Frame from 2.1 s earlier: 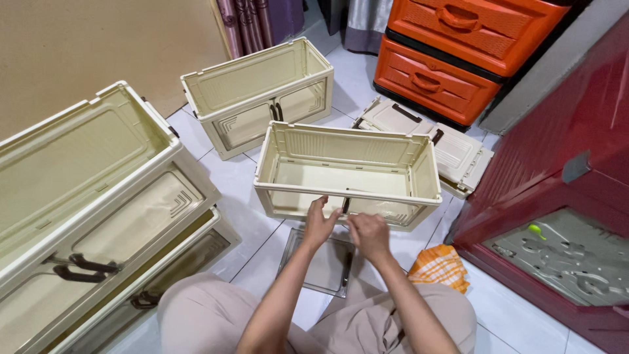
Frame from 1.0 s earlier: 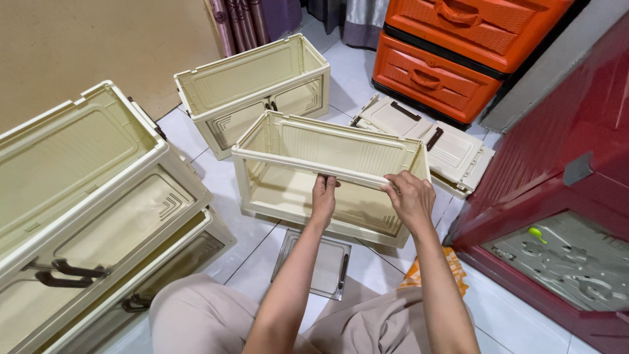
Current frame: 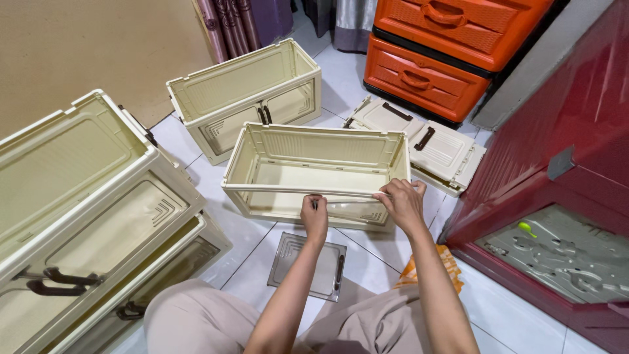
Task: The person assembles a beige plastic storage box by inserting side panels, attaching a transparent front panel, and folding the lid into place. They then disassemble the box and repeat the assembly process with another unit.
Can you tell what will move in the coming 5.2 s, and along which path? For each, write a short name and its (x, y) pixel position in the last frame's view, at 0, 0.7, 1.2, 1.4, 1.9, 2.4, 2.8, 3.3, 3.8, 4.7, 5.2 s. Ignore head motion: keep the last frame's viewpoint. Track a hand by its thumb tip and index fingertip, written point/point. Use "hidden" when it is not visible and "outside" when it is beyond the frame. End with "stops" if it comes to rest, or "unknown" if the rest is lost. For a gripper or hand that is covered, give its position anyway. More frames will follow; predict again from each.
transparent door panel with dark handle: (351, 211) (351, 209) (347, 214) (347, 215) (364, 220) (379, 264) (380, 266) (383, 267) (383, 258) (340, 243) (313, 268)
left hand: (322, 197)/(323, 200) (312, 215)/(315, 200) (308, 219)/(312, 211) (308, 224)/(311, 210) (342, 226)/(339, 223) (382, 205)/(383, 191) (387, 202)/(381, 200) (388, 201)/(380, 199) (385, 195)/(380, 189) (315, 242)/(315, 221) (288, 248)/(286, 237)
right hand: (374, 195)/(382, 195) (376, 199)/(383, 198) (375, 198)/(382, 196) (373, 198)/(379, 196) (408, 196)/(412, 198) (386, 220)/(394, 204) (387, 226)/(394, 204) (387, 228)/(392, 202) (390, 224)/(405, 208) (381, 220)/(387, 217) (337, 265)/(345, 264)

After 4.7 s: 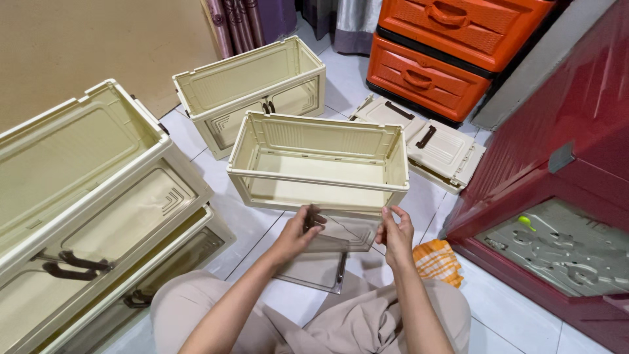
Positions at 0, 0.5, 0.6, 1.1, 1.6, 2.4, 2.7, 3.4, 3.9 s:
beige folding storage box: (319, 162) (319, 162) (319, 162) (319, 162) (319, 162) (322, 165) (342, 171) (336, 172) (336, 171)
transparent door panel with dark handle: (344, 229) (319, 257) (318, 260) (319, 258) (324, 256) (319, 256) stops
beige rectangular door frame: (316, 189) (316, 189) (316, 189) (316, 189) (316, 189) (317, 189) (337, 197) stops
left hand: (321, 229)/(321, 210) (294, 239)/(291, 229) (289, 242)/(290, 230) (288, 251)/(288, 244) (296, 249)/(291, 238) (238, 189)/(237, 168) (257, 201)/(260, 186) (259, 200)/(251, 188) (256, 196)/(248, 187)
right hand: (385, 210)/(390, 209) (341, 256)/(348, 255) (340, 259)/(350, 255) (346, 256)/(352, 248) (353, 251)/(359, 247) (379, 188)/(366, 183) (395, 183)/(389, 175) (258, 196)/(262, 195) (259, 192)/(262, 191)

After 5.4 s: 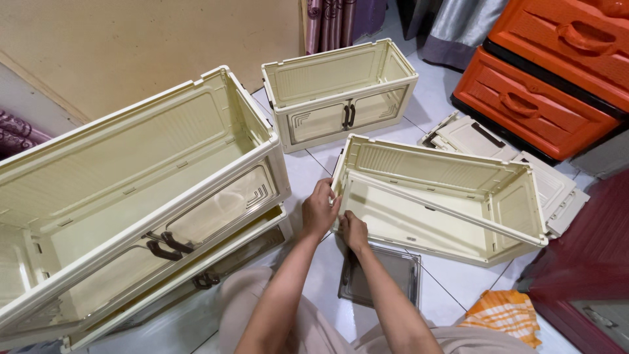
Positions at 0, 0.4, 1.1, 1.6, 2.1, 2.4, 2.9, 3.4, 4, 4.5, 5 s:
beige folding storage box: (432, 200) (436, 197) (437, 199) (414, 189) (416, 184) (414, 184) (413, 182) (407, 181) (404, 178) (397, 178) (403, 186)
beige rectangular door frame: (432, 216) (432, 223) (431, 226) (410, 214) (417, 214) (417, 213) (423, 207) (405, 209) (410, 197) (412, 194) (415, 208)
left hand: (339, 199)/(331, 195) (342, 204)/(335, 190) (346, 195)/(339, 180) (490, 249)/(493, 231) (503, 249)/(501, 245) (503, 244)/(501, 239) (496, 242)/(494, 234) (474, 253)/(471, 252) (472, 244)/(466, 244) (455, 239)/(453, 234) (379, 230)/(378, 216)
right hand: (342, 216)/(344, 219) (361, 226)/(359, 219) (546, 248)/(550, 238) (518, 250)/(511, 234) (505, 250)/(514, 242) (502, 244)/(515, 245) (491, 252)/(503, 240) (490, 251)/(500, 239) (491, 246)/(500, 235) (495, 242)/(504, 229) (510, 243)/(527, 243)

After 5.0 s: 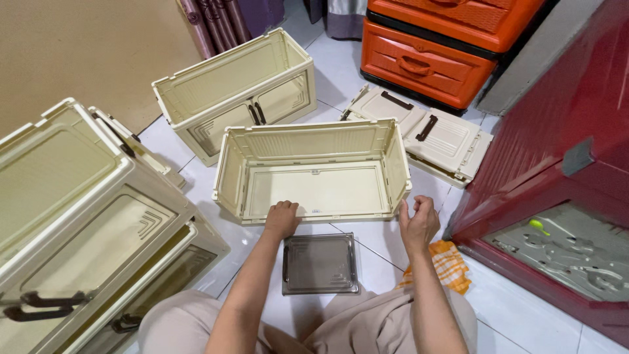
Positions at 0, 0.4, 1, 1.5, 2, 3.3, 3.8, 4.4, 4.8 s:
beige folding storage box: (313, 172) (312, 173) (315, 172) (316, 170) (321, 171) (317, 186) (326, 174) (319, 176) (319, 176)
beige rectangular door frame: (314, 193) (309, 194) (312, 192) (314, 191) (318, 194) (332, 212) (327, 214) (330, 243) (339, 249)
left hand: (299, 220)/(296, 206) (308, 223)/(302, 212) (310, 219)/(299, 214) (297, 219)/(288, 212) (270, 218)/(268, 212) (220, 219)/(223, 207) (234, 178)/(241, 182) (244, 256)/(245, 247) (260, 264)/(264, 259)
right hand: (403, 203)/(416, 200) (359, 213)/(353, 206) (367, 216)/(362, 208) (367, 208)/(372, 206) (371, 212)/(376, 210) (405, 245)/(397, 237) (400, 253)/(394, 246) (397, 275)/(399, 273) (394, 285)/(397, 277)

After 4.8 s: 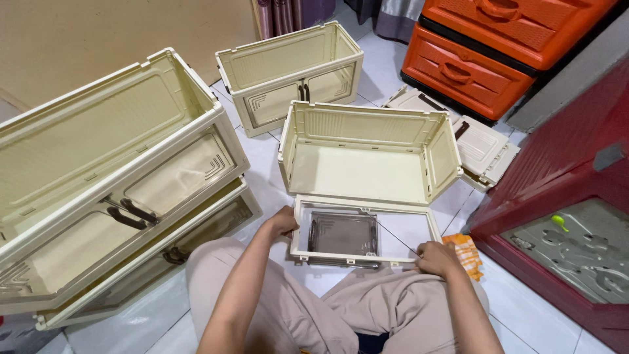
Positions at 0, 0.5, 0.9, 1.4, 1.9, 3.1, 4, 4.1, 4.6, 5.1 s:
beige folding storage box: (366, 153) (366, 153) (366, 153) (366, 153) (373, 147) (372, 158) (363, 155) (361, 154) (354, 152) (355, 160)
left hand: (297, 226)/(301, 223) (291, 231)/(283, 217) (284, 231)/(283, 218) (291, 223)/(290, 216) (298, 150)/(288, 127) (290, 134)/(289, 105) (345, 126)/(352, 96) (371, 131)/(382, 102) (417, 123)/(427, 105) (418, 129)/(423, 127)
right hand: (421, 263)/(423, 257) (368, 242)/(374, 237) (362, 243)/(367, 233) (365, 225)/(375, 212) (339, 143)/(344, 123) (336, 124)/(328, 110) (451, 134)/(456, 114) (451, 131)/(455, 110) (453, 137)/(458, 108) (459, 132)/(458, 105)

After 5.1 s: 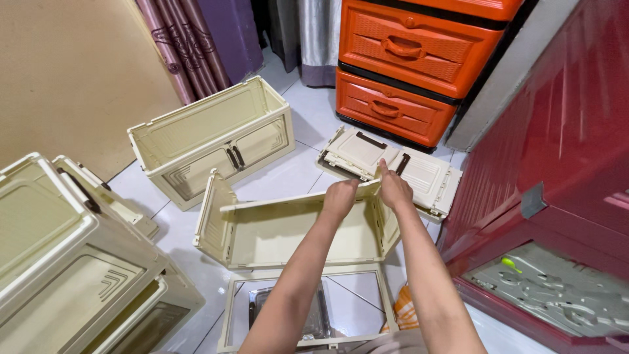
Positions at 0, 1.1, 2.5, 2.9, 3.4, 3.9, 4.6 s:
beige folding storage box: (298, 226) (315, 223) (302, 232) (298, 231) (298, 229) (300, 236) (311, 227)
left hand: (350, 189)/(355, 186) (258, 244)/(249, 226) (245, 269)/(231, 253) (254, 262)/(241, 246) (252, 259)/(237, 241) (256, 266)/(250, 257) (260, 244)/(261, 247)
right hand: (390, 186)/(384, 158) (364, 224)/(379, 217) (267, 247)/(261, 236) (278, 243)/(262, 229) (269, 239)/(258, 228) (337, 259)/(327, 236) (379, 219)/(381, 218)

